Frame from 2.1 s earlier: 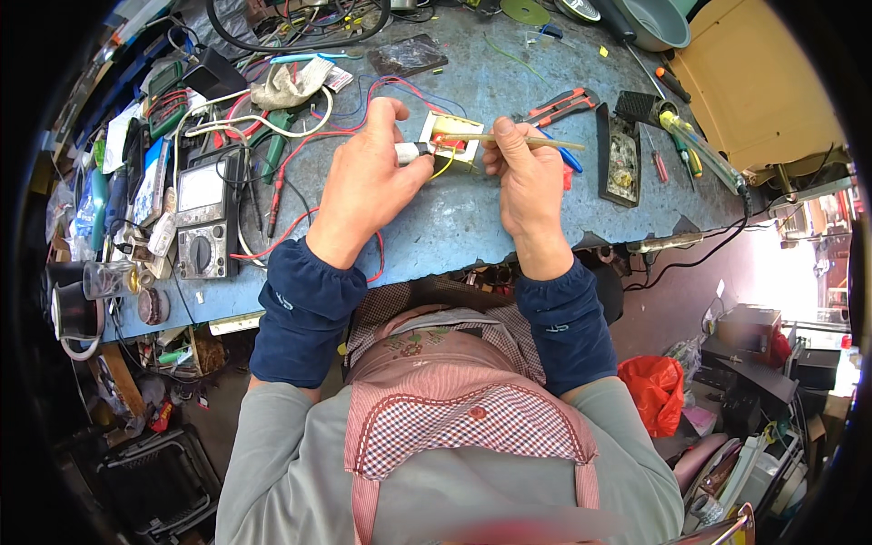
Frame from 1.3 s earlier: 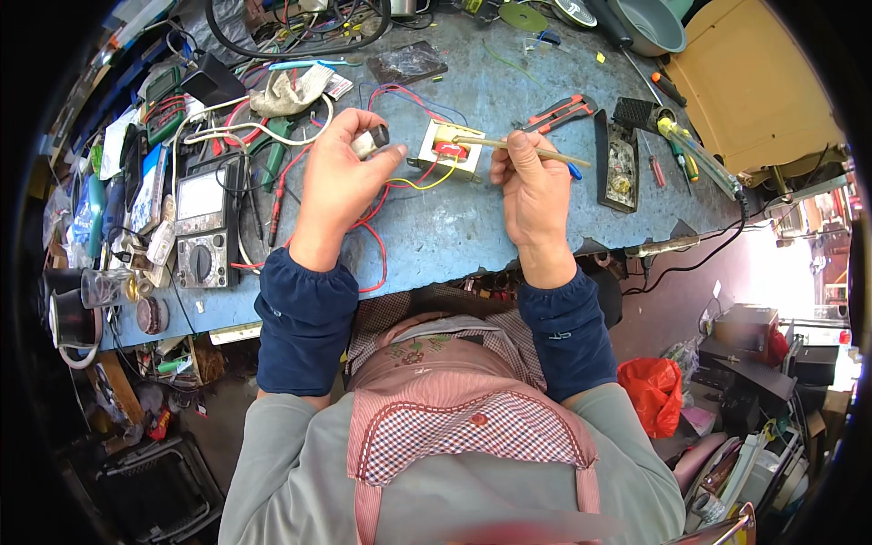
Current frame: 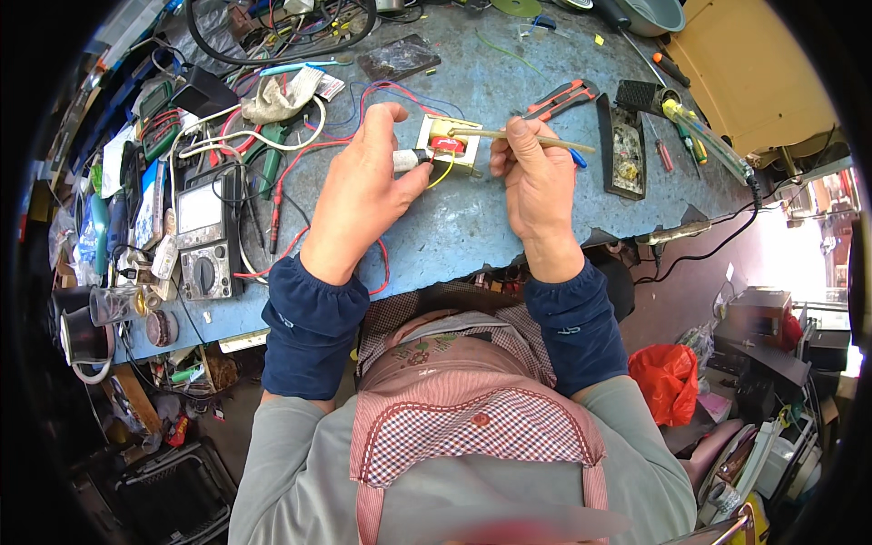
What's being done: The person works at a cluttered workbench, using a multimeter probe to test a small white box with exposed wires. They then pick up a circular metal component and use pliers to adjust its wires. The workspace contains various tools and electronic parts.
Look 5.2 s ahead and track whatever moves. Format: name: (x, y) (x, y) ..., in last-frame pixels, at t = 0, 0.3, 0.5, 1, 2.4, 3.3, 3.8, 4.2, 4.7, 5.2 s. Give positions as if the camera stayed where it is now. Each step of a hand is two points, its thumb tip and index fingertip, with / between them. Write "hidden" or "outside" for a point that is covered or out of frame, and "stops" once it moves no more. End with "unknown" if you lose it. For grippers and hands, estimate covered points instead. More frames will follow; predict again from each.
white lighter with black top: (406, 159) (404, 159) (386, 145) (392, 152) (419, 150) (418, 150) (408, 148) stops
yellowish hot glue stick: (523, 138) (527, 138) (529, 139) (540, 149) (530, 146) stops
left hand: (426, 168)/(401, 119) (425, 167)/(399, 119) (424, 153)/(386, 116) (428, 159)/(395, 136) (434, 164)/(421, 136) (438, 165)/(418, 139) (436, 160)/(413, 137) (432, 160)/(411, 137) stops

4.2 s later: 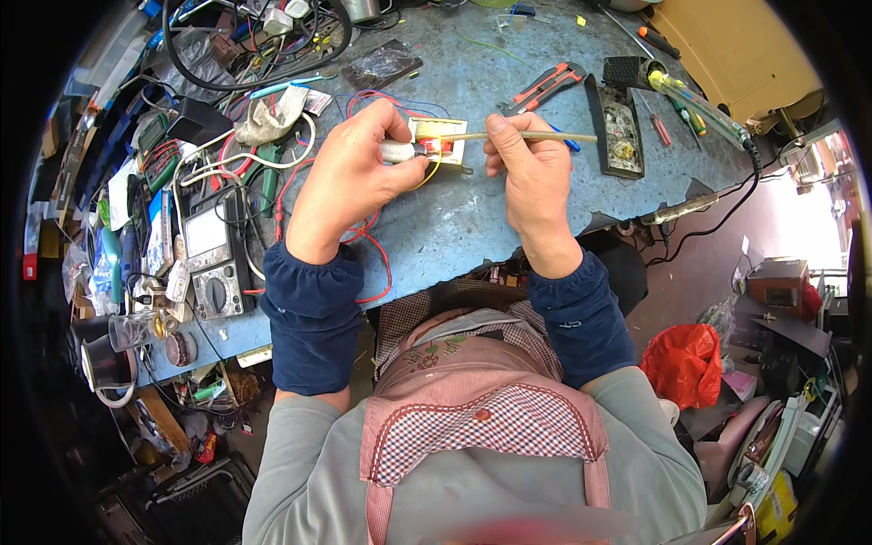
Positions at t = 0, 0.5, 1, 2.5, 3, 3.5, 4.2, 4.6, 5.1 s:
white lighter with black top: (395, 153) (397, 154) (399, 156) (319, 112) (324, 112) stops
left hand: (421, 162)/(398, 142) (421, 165)/(398, 145) (424, 167)/(398, 148) (352, 98)/(335, 106) (352, 99)/(340, 105) (359, 100)/(343, 106) stops
right hand: (494, 119)/(491, 133) (491, 118)/(490, 135) (489, 120)/(489, 134) (487, 121)/(492, 137) (488, 120)/(492, 136) (484, 122)/(490, 139) (488, 129)/(493, 138) (489, 136)/(497, 134) (492, 141)/(502, 130)

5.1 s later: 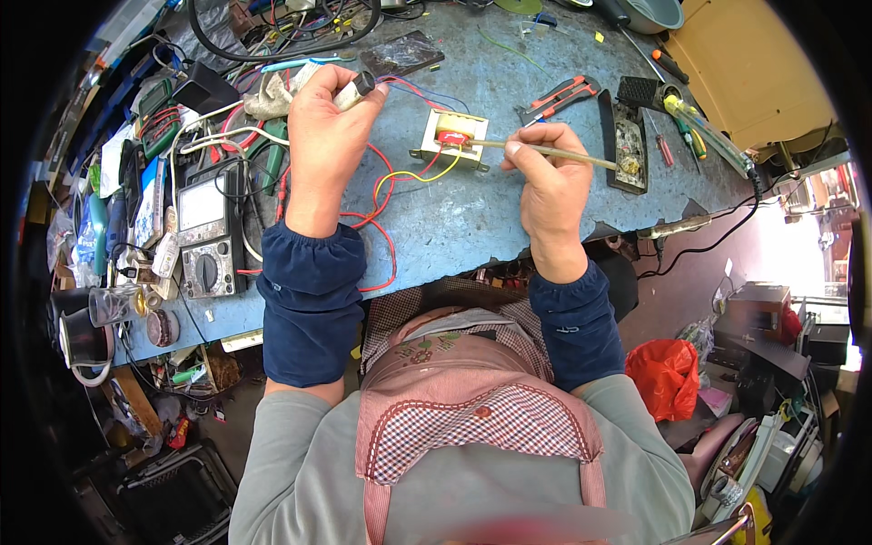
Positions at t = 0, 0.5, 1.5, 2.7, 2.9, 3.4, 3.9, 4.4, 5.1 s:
white lighter with black top: (352, 93) (353, 93) (394, 88) (447, 324) (345, 326) (270, 285) (283, 321) (279, 331) (289, 331)
yellowish hot glue stick: (544, 150) (542, 153) hidden (493, 265) (326, 254) (234, 242) (251, 288) (245, 309) (259, 301)
left hand: (383, 84)/(366, 90) (384, 85)/(366, 91) (405, 95)/(390, 85) (466, 320)/(466, 303) (380, 301)/(383, 295) (272, 255)/(278, 253) (281, 283)/(281, 282) (279, 291)/(277, 293) (289, 290)/(287, 291)
right hand: (511, 143)/(521, 133) (516, 156)/(529, 144) (553, 145)/(551, 150) (455, 394)/(467, 276) (432, 388)/(404, 328) (554, 178)/(556, 167) (513, 173)/(516, 153) (509, 191)/(509, 170) (504, 182)/(504, 166)

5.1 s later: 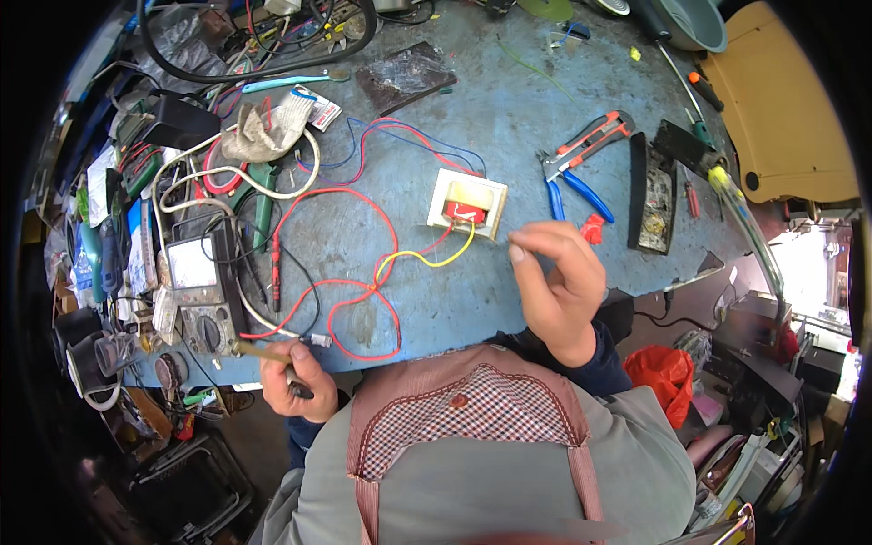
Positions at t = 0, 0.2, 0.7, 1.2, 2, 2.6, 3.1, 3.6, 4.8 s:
white lighter with black top: (297, 386) (306, 366) (323, 351) (340, 370) (325, 338) (347, 368) (353, 377) (332, 367) (326, 344)
yellowish hot glue stick: (264, 353) (283, 315) (319, 291) (722, 340) (505, 44) (290, 41) (285, 68) (263, 75) (263, 75)
left hand: (293, 345)/(292, 345) (301, 329)/(299, 330) (331, 319)/(323, 324) (358, 340)/(348, 335) (319, 311)/(315, 317) (339, 336)/(328, 336) (342, 343)/(333, 342) (323, 331)/(316, 333) (315, 314)/(313, 321)
right hand: (517, 248)/(518, 236) (515, 231)/(516, 224) (416, 328)/(407, 310) (639, 376)/(626, 345) (501, 57)/(478, 57) (281, 51)/(287, 46) (281, 80)/(287, 77) (279, 61)/(295, 48) (521, 166)/(518, 156)

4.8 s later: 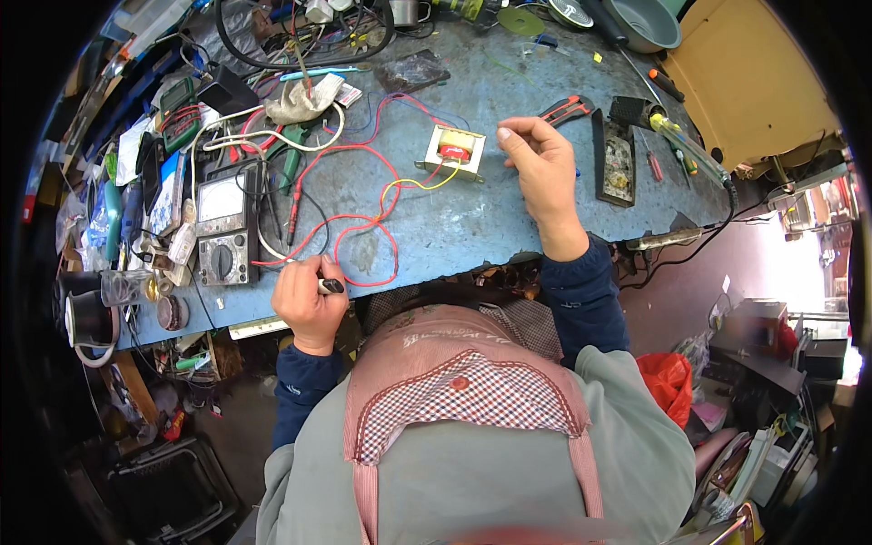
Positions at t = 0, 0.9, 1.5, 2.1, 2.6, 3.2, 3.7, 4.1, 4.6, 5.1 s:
white lighter with black top: (328, 286) (328, 285) (328, 285) (328, 285) (327, 286) (328, 286) (328, 286) (328, 285) (327, 286) (311, 267)
right hand: (499, 132)/(498, 127) (461, 182)/(458, 138) (466, 190)/(449, 141) (465, 188)/(444, 145) (466, 188)/(441, 149) (465, 187)/(459, 126) (465, 182)/(467, 119) stops

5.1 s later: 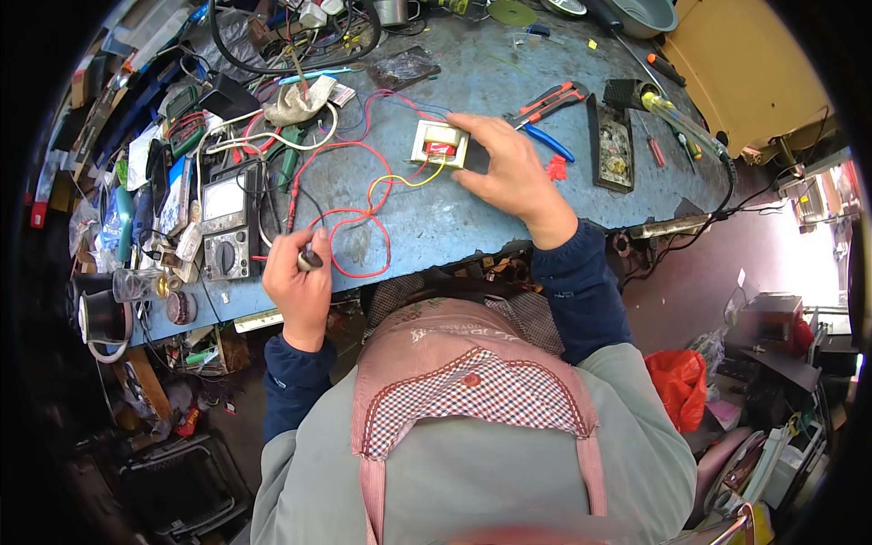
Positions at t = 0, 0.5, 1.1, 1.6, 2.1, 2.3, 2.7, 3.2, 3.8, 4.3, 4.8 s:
white lighter with black top: (308, 259) (406, 174) (409, 185) (389, 171) (381, 164) (382, 163) (379, 160) (360, 166) (381, 182) stops
small transformer with coloured wires: (440, 144) (440, 146) (437, 159) (437, 160) (437, 166) (437, 166) (433, 174) stops
left hand: (326, 234)/(315, 238) (428, 181)/(402, 173) (413, 185)/(395, 179) (396, 178)/(381, 166) (395, 173)/(385, 161) (398, 170)/(383, 159) (398, 164)/(385, 164) (386, 169)/(377, 172) (415, 188)/(398, 190) (415, 191)/(403, 191) (414, 189)/(392, 196)
right hand: (461, 170)/(451, 115) (460, 174)/(448, 116) (463, 183)/(440, 136) (466, 184)/(439, 139) (470, 183)/(436, 143) (472, 182)/(435, 145) (468, 189)/(426, 166) (463, 182)/(463, 125) (454, 209)/(442, 154) (451, 213)/(435, 154) (454, 210)/(453, 154)

